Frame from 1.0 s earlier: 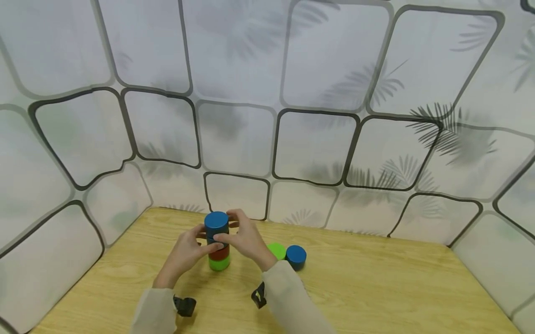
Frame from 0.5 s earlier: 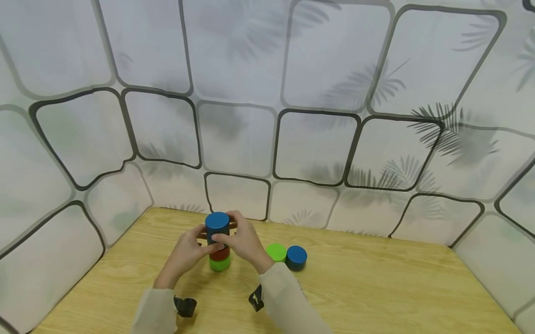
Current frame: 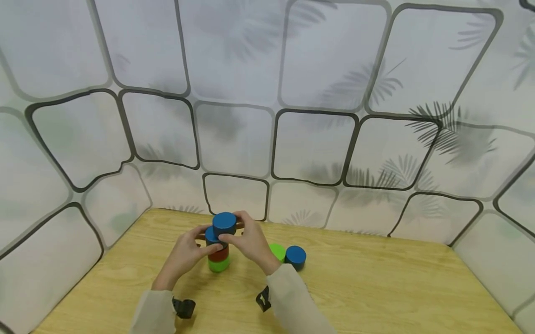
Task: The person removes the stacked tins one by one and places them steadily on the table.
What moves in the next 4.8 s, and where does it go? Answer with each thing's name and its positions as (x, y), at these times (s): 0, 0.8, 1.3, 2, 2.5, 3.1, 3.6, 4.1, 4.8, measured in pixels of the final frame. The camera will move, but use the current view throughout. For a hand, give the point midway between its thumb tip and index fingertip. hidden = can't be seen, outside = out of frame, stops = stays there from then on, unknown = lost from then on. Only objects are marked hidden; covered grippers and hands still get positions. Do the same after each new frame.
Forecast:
blue round tin: (225, 224) (236, 222) (243, 226) (255, 228) (264, 229) (270, 229) (280, 230) (287, 231) (296, 233)
right hand: (224, 225) (236, 222) (243, 226) (255, 228) (263, 229) (270, 230) (280, 230) (287, 230) (294, 232)

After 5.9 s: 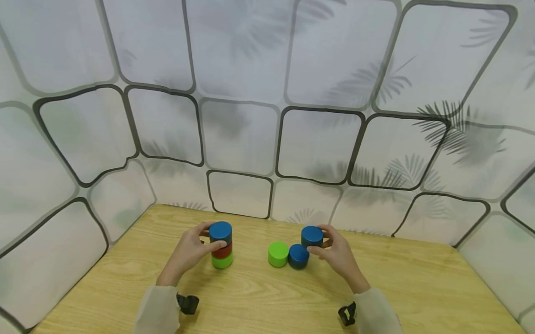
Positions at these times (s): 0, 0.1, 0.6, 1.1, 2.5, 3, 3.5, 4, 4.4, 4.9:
blue round tin: (312, 237) (313, 237) (316, 241) (317, 245) (319, 258) stops
left hand: (221, 232) (221, 233) (221, 232) (221, 233) (221, 233) (221, 231) (222, 243) stops
right hand: (311, 236) (312, 237) (315, 240) (317, 245) (318, 261) (321, 252) (326, 239) (319, 236) (309, 234) (291, 229)

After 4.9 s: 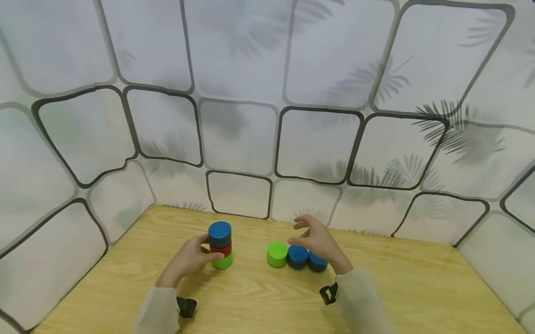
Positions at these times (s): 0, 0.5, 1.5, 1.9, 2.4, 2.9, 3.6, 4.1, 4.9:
right hand: (291, 229) (274, 231) (250, 234) (242, 234) (238, 233) (230, 233) (222, 235) stops

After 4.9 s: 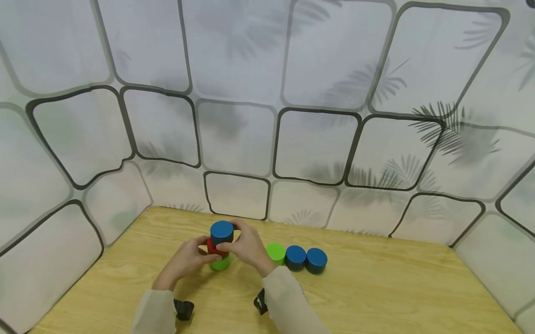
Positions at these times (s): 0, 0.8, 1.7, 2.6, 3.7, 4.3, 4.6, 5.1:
blue round tin: (222, 233) (238, 233) (253, 232) (266, 232) (290, 229) (302, 230) (308, 230) (318, 233)
right hand: (220, 235) (237, 235) (252, 234) (264, 234) (288, 231) (300, 232) (306, 233) (316, 235)

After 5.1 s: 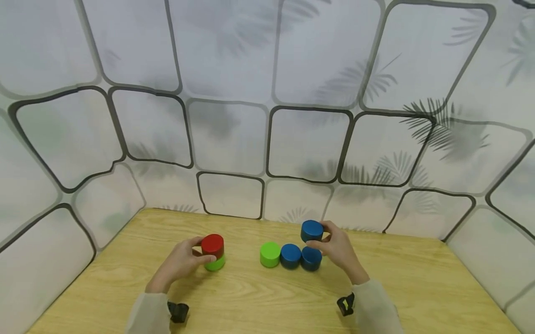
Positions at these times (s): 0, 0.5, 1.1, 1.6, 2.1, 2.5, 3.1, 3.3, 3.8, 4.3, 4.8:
blue round tin: (312, 231) (319, 235) (328, 242) (331, 248) (331, 255) (331, 261) stops
right hand: (311, 233) (318, 237) (327, 245) (332, 252) (332, 257) (332, 263) (334, 255) (334, 245) (324, 238) (311, 235) (290, 233)

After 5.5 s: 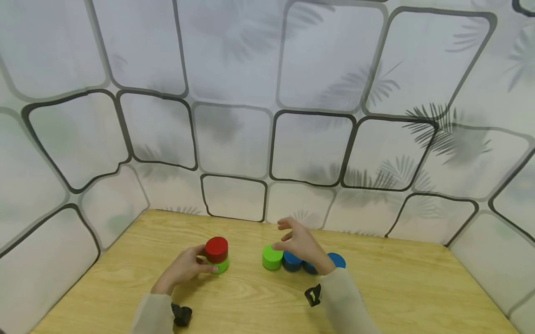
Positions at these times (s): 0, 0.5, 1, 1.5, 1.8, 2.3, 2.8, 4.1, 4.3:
right hand: (274, 233) (261, 238) (247, 243) (242, 246) (237, 249) (234, 248) (228, 248) (217, 248) (220, 244)

